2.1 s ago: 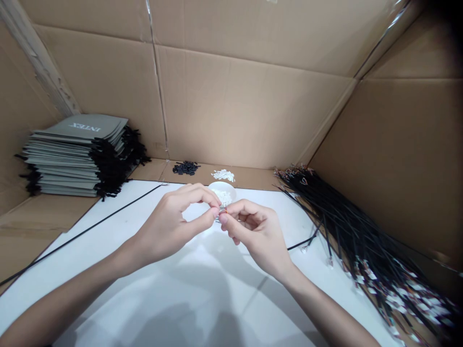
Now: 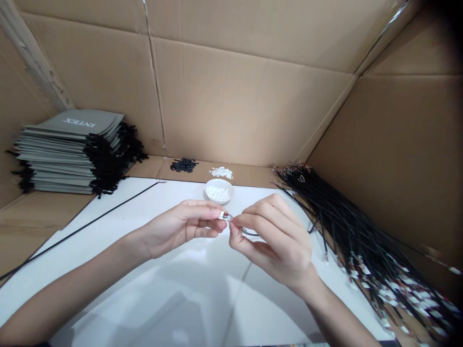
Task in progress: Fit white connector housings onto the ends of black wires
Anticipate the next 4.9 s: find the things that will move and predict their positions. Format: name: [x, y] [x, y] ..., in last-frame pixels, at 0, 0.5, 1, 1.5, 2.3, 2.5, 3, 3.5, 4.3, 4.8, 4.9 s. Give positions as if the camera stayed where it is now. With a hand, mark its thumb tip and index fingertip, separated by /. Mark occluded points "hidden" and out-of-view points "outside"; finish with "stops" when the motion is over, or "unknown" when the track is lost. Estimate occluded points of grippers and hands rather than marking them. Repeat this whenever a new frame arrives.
black cable with colored wire ends: [252, 233] [252, 234] [251, 233] [311, 234] [298, 234] [296, 234] [294, 234] [257, 248] [253, 244] [251, 241] [250, 241]
small white connector housing: [221, 215] [223, 217] [224, 218] [225, 217] [222, 213] [221, 212] [220, 210] [217, 200] [217, 200] [213, 214] [213, 216]
left hand: [223, 213]/[224, 216] [225, 216]/[226, 219] [227, 217]/[229, 222] [228, 219]/[228, 224] [224, 210]/[224, 212] [222, 212]/[222, 210] [222, 210]/[221, 210] [214, 201]/[219, 200] [216, 201]/[215, 208] [214, 210]/[212, 217] [215, 211]/[212, 219]
right hand: [235, 222]/[233, 231] [237, 223]/[235, 233] [238, 225]/[237, 234] [238, 224]/[236, 234] [231, 216]/[229, 226] [228, 216]/[227, 225] [229, 215]/[227, 221] [223, 207]/[226, 211] [221, 208]/[225, 213] [221, 211]/[225, 214] [222, 213]/[226, 217]

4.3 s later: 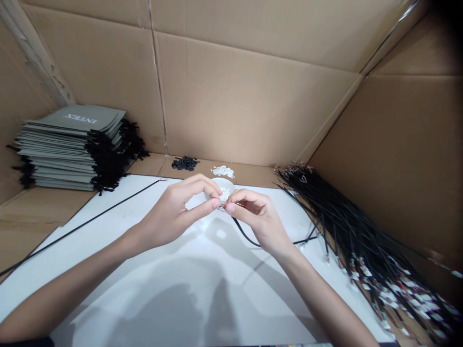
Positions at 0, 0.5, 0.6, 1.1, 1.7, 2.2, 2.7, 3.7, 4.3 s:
black cable with colored wire ends: [258, 245] [255, 242] [255, 242] [297, 239] [289, 237] [289, 234] [282, 224] [307, 232] [308, 232]
small white connector housing: [221, 200] [217, 214] [217, 216] [215, 219] [212, 226] [214, 216] [216, 228] [226, 211] [227, 212]
left hand: [220, 201]/[219, 208] [218, 210]/[215, 217] [219, 211]/[215, 219] [215, 215]/[216, 217] [212, 216]/[213, 217] [221, 205]/[208, 196] [230, 214]/[219, 206] [230, 210]/[228, 211] [230, 211]/[230, 210]
right hand: [225, 208]/[229, 213] [225, 211]/[229, 215] [226, 213]/[230, 217] [227, 225]/[224, 230] [232, 240]/[220, 238] [235, 224]/[220, 225] unknown

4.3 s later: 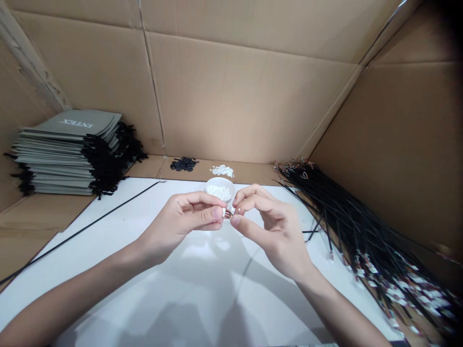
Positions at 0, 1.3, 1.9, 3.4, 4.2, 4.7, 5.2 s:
black cable with colored wire ends: [306, 231] [302, 232] [299, 233] [294, 236] [251, 235] [247, 238] [248, 241]
small white connector housing: [223, 212] [222, 208] [221, 206] [219, 204] stops
left hand: [226, 211]/[226, 210] [226, 207]/[227, 207] [226, 207]/[224, 204] [226, 206]/[223, 201] [221, 202]/[226, 199] [213, 200]/[225, 208] [213, 205]/[226, 194]
right hand: [233, 216]/[237, 223] [230, 212]/[229, 217] [227, 211]/[227, 215] [226, 210]/[224, 212] [227, 209]/[230, 212] [226, 203]/[228, 209] [222, 208]/[224, 212]

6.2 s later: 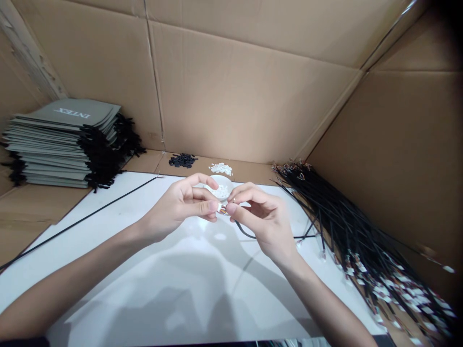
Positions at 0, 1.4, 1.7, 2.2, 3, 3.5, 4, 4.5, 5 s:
black cable with colored wire ends: [254, 237] [294, 235] [249, 237] [250, 239] [290, 243] [289, 243] [288, 242] [292, 243] [293, 243]
small white connector housing: [219, 207] [217, 213] [217, 201] [217, 202] [216, 204] [210, 210] [209, 224] [214, 230] [216, 229]
left hand: [221, 207]/[215, 192] [223, 213]/[209, 199] [219, 198]/[212, 196] [210, 201]/[214, 203] [212, 200]/[210, 206] [212, 199]/[213, 206] [202, 207]/[209, 219] [204, 218]/[215, 229] [204, 211]/[201, 225]
right hand: [227, 208]/[231, 213] [228, 218]/[219, 221] [226, 204]/[225, 206] [222, 202]/[223, 205] [216, 211]/[218, 211] [214, 209]/[215, 216] [212, 220]/[212, 225] [216, 220]/[217, 225] [215, 224]/[216, 227]

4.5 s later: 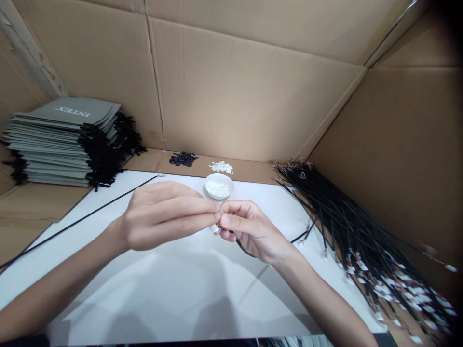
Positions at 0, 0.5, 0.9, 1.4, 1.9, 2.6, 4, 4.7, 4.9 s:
black cable with colored wire ends: [294, 241] [294, 241] [289, 237] [285, 238] [292, 235] [252, 240] [262, 243] [294, 237] [291, 240]
small white connector housing: [215, 228] [216, 228] [209, 220] [214, 205] [219, 202] [224, 209] [226, 211] [221, 199] [219, 199]
left hand: [205, 216]/[216, 227] [204, 209]/[201, 223] [200, 205]/[199, 218] [206, 201]/[208, 210] [222, 204]/[220, 204] [228, 210]/[213, 211] [230, 211]/[220, 207] [212, 198]/[223, 204] [211, 203]/[222, 215]
right hand: [216, 219]/[218, 224] [216, 222]/[216, 225] [209, 222]/[213, 221] [216, 210]/[217, 214] [227, 203]/[227, 208] [232, 214]/[234, 225] [231, 217]/[237, 222] [228, 197]/[228, 203] [229, 196]/[227, 203]

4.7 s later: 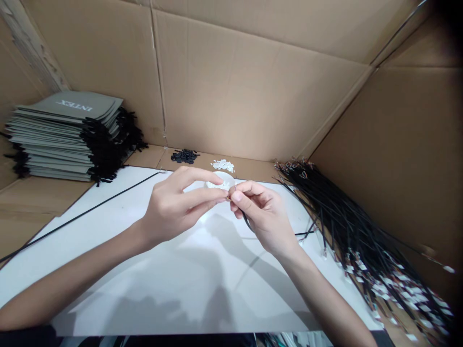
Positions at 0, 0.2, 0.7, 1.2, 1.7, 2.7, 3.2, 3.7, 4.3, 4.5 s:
black cable with colored wire ends: [298, 234] [295, 238] [296, 236] [260, 240] [260, 235] [311, 234] [302, 234] [266, 231] [310, 235] [311, 235]
left hand: [216, 194]/[227, 201] [214, 200]/[226, 211] [216, 201]/[227, 206] [210, 202]/[222, 202] [222, 206]/[214, 194] [228, 206]/[209, 179] [226, 207]/[214, 178] [228, 212]/[214, 155] stops
right hand: [232, 193]/[232, 200] [233, 193]/[231, 200] [228, 197]/[230, 202] [228, 204]/[230, 208] [232, 208]/[237, 216] [235, 205]/[235, 214] [232, 209]/[228, 214] [237, 211]/[233, 218] stops

